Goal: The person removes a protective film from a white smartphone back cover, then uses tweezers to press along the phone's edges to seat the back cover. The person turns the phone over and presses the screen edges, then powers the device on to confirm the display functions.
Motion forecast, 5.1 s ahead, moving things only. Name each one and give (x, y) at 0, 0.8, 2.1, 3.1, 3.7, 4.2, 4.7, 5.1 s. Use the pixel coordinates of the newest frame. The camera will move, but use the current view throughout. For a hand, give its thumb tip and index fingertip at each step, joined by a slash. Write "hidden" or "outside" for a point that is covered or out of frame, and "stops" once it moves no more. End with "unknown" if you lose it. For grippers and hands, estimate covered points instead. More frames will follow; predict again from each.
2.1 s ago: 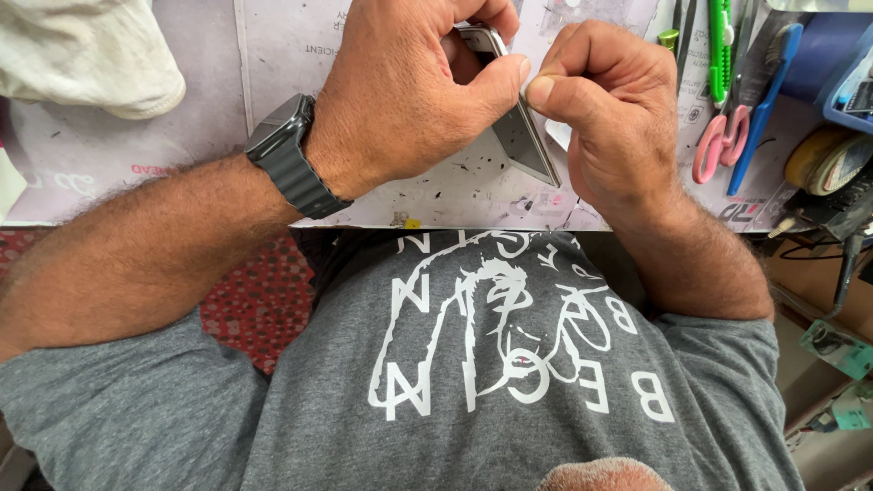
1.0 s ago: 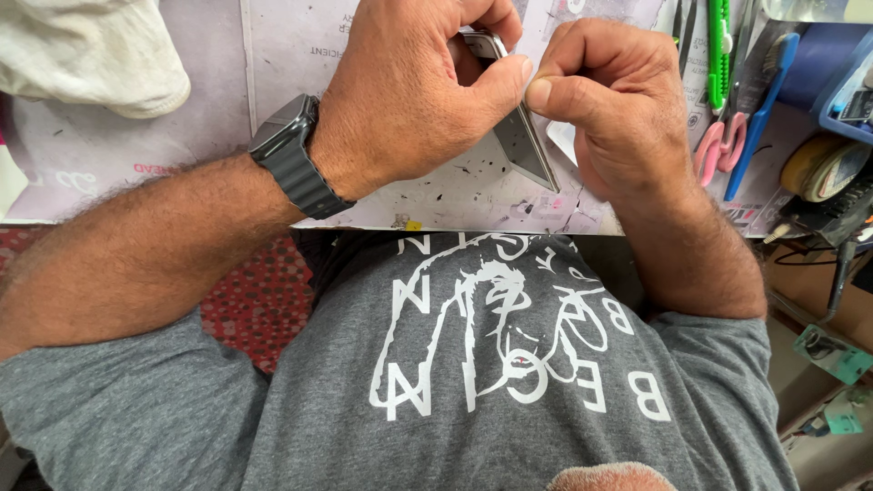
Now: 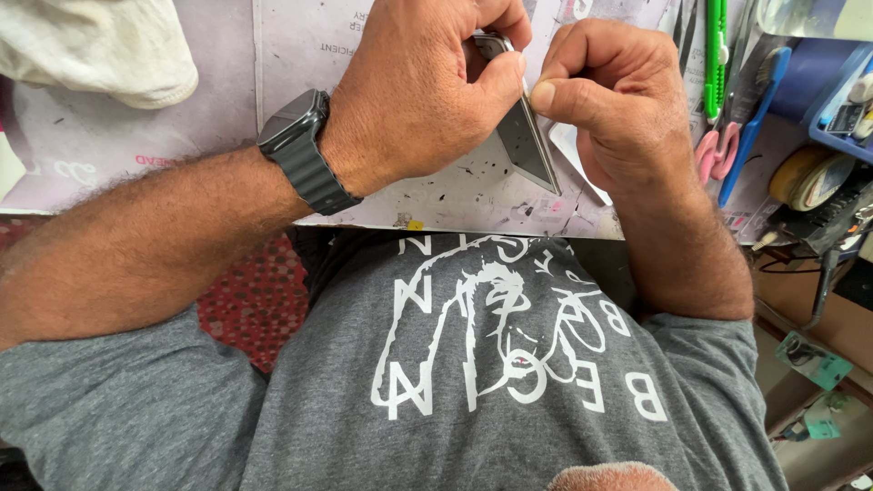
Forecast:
left hand: (504, 55)/(510, 60) (502, 57)/(508, 58) (503, 59)/(510, 64) (502, 60)/(508, 62) (498, 59)/(512, 66) (512, 60)/(517, 69) (518, 70)/(506, 64) (514, 78)/(511, 67)
right hand: (543, 101)/(554, 108) (535, 104)/(553, 112) (538, 102)/(538, 106) (533, 103)/(536, 113) (536, 103)/(539, 94) (525, 87)/(531, 90) (530, 102)/(534, 91) (536, 150)/(533, 121)

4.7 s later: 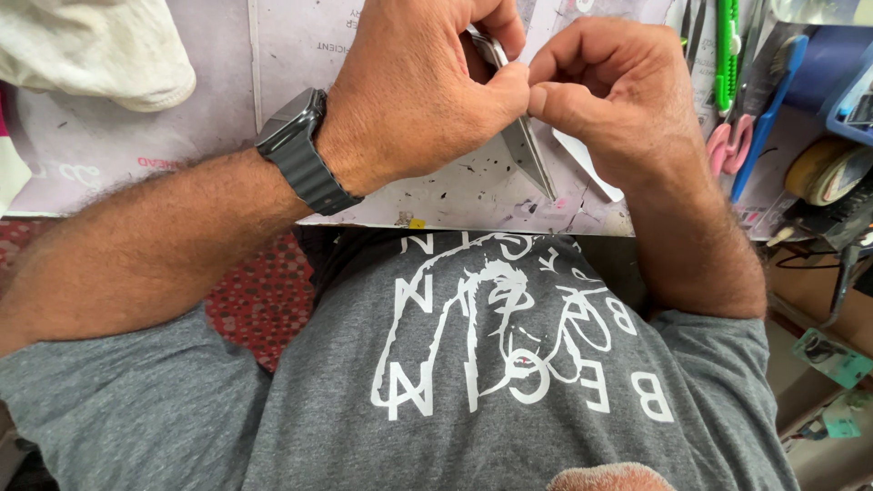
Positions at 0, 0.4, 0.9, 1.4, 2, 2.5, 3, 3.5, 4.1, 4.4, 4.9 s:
left hand: (522, 64)/(509, 58) (517, 73)/(514, 61) (522, 76)/(510, 63) (520, 72)/(513, 63) (533, 65)/(522, 67) (513, 29)/(521, 70) (508, 24)/(518, 61) (507, 19)/(518, 60) (510, 38)/(513, 63) (511, 56)/(510, 68) (521, 66)/(521, 62)
right hand: (535, 97)/(539, 86) (540, 146)/(537, 117) (518, 137)/(526, 106) (534, 84)/(530, 91) (505, 53)/(508, 64) (513, 57)/(514, 57) (523, 42)/(518, 70) (495, 41)/(505, 49) (497, 30)/(498, 48) (503, 63)/(502, 55) (507, 69)/(517, 73)

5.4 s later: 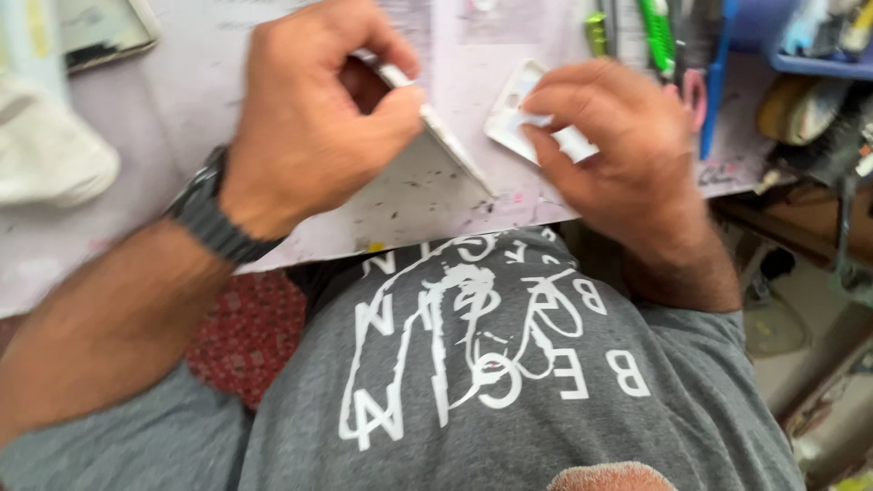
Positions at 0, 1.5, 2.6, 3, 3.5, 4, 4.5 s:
white smartphone: (434, 128) (429, 136) (423, 141) stops
metal tweezers: (608, 30) (622, 138) (574, 72) (573, 53) (613, 78) (607, 156) (556, 165)
left hand: (414, 84)/(405, 77) (410, 86)/(407, 87) (403, 90)/(399, 86) (406, 90)/(395, 91) (410, 93)/(399, 87) (402, 91)/(387, 90) (410, 97)/(387, 84)
right hand: (539, 116)/(542, 105) (624, 184)/(588, 138) (537, 90)/(571, 50) (543, 74)/(569, 29) (622, 90)/outside (536, 163)/(517, 125) (466, 155)/(472, 122)

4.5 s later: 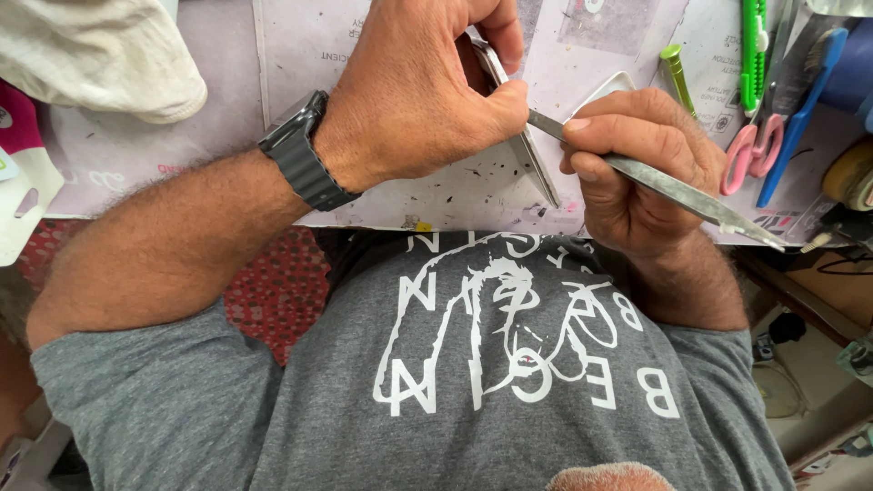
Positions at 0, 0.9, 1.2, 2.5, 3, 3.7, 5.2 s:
white smartphone: (521, 132) (522, 130) (522, 130) (520, 126) (521, 126) (523, 125) (484, 94)
metal tweezers: (655, 179) (665, 175) (669, 168) (676, 135) (700, 127) (690, 120) hidden
left hand: (520, 84)/(504, 67) (527, 79)/(505, 65) (528, 81)/(506, 67) (483, 49)/(508, 71) (489, 47)/(507, 69) (490, 43)/(511, 66) (435, 38)/(433, 56)
right hand: (567, 151)/(579, 121) (584, 148)/(590, 118) (587, 146)/(593, 116) (590, 121)/(592, 93) (599, 111)/(599, 81) (588, 95)/(590, 71) (629, 145)/(683, 99)

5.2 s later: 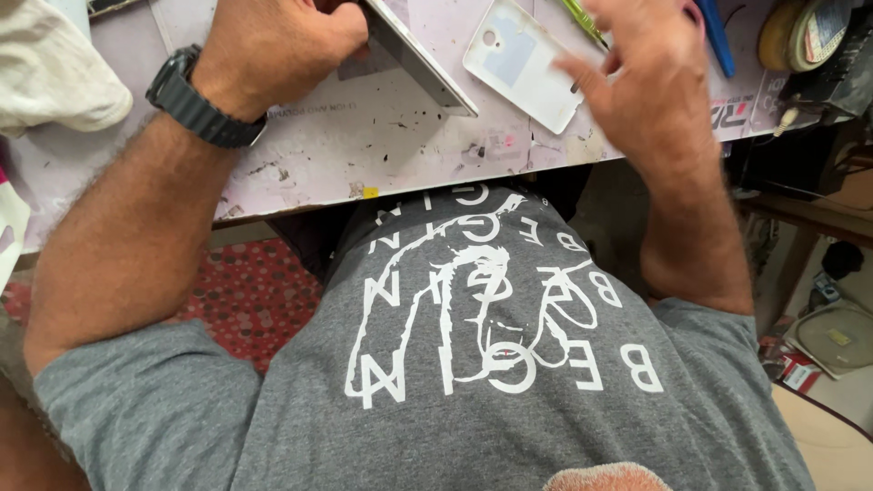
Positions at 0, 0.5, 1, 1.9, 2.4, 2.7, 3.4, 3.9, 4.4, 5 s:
white smartphone: (409, 55) (410, 42) outside outside outside outside (390, 25) (388, 63) stops
white phone back cover: (525, 64) (525, 64) (530, 50) (538, 28) outside outside outside (522, 11) outside outside
pink-handled scissors: (692, 14) (692, 14) (692, 14) (692, 14) (692, 14) (692, 14) (692, 14) (692, 14) (669, 5) outside
right hand: (554, 71)/(592, 15) (430, 105)/(443, 57) (466, 43)/(452, 24) (529, 59)/(554, 20) (502, 26)/(514, 12) (495, 15)/outside outside (529, 38)/(515, 13) (650, 4)/outside (711, 49)/(724, 27)

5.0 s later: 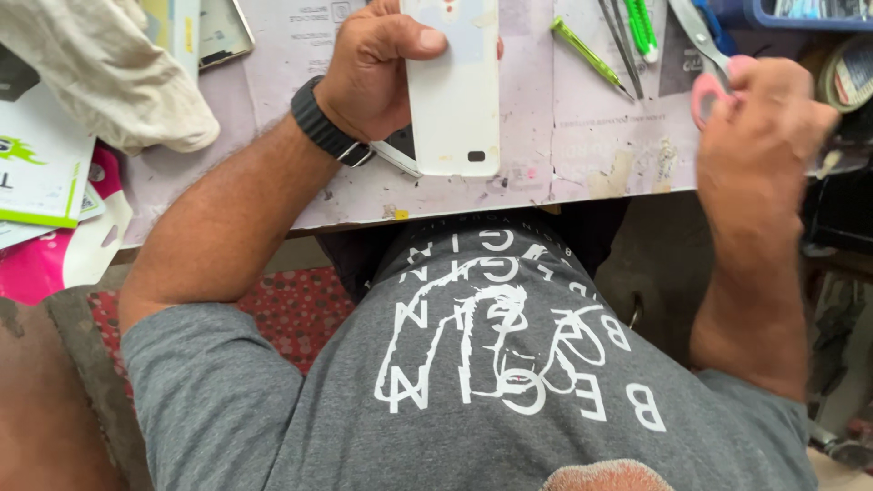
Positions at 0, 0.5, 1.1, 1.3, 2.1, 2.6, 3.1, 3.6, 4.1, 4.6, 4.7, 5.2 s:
white smartphone: (397, 147) (397, 147) (397, 147) (397, 147) (397, 147) (397, 147) (397, 147) (397, 147) (397, 147) (397, 147) (397, 147) (432, 88)
white phone back cover: (453, 75) (470, 67) (471, 70) (471, 69) (472, 70) (468, 64) (488, 64) (497, 64) (493, 56) (513, 71) (512, 58) (523, 53)
pink-handled scissors: (716, 61) (554, 111) (529, 96) (530, 93) (530, 96) (570, 126) (658, 69) stops
left hand: (437, 47)/(480, 34) (453, 40)/(472, 37) (457, 42)/(467, 53) (457, 43)/(466, 47) (457, 45)/(468, 38) (450, 34)/(468, 29) (455, 52)/(467, 58) (471, 59)/(490, 54) (472, 50)/(493, 43) unknown
right hand: (729, 117)/(739, 98) (551, 162)/(584, 118) (525, 146)/(552, 114) (525, 145)/(553, 112) (524, 142)/(549, 120) (554, 128)/(585, 106) (652, 88)/(669, 82) (542, 39)/(531, 41) (543, 94)/(524, 78) (526, 111)/(523, 55) (514, 109)/(536, 42) (501, 103)/(544, 29)

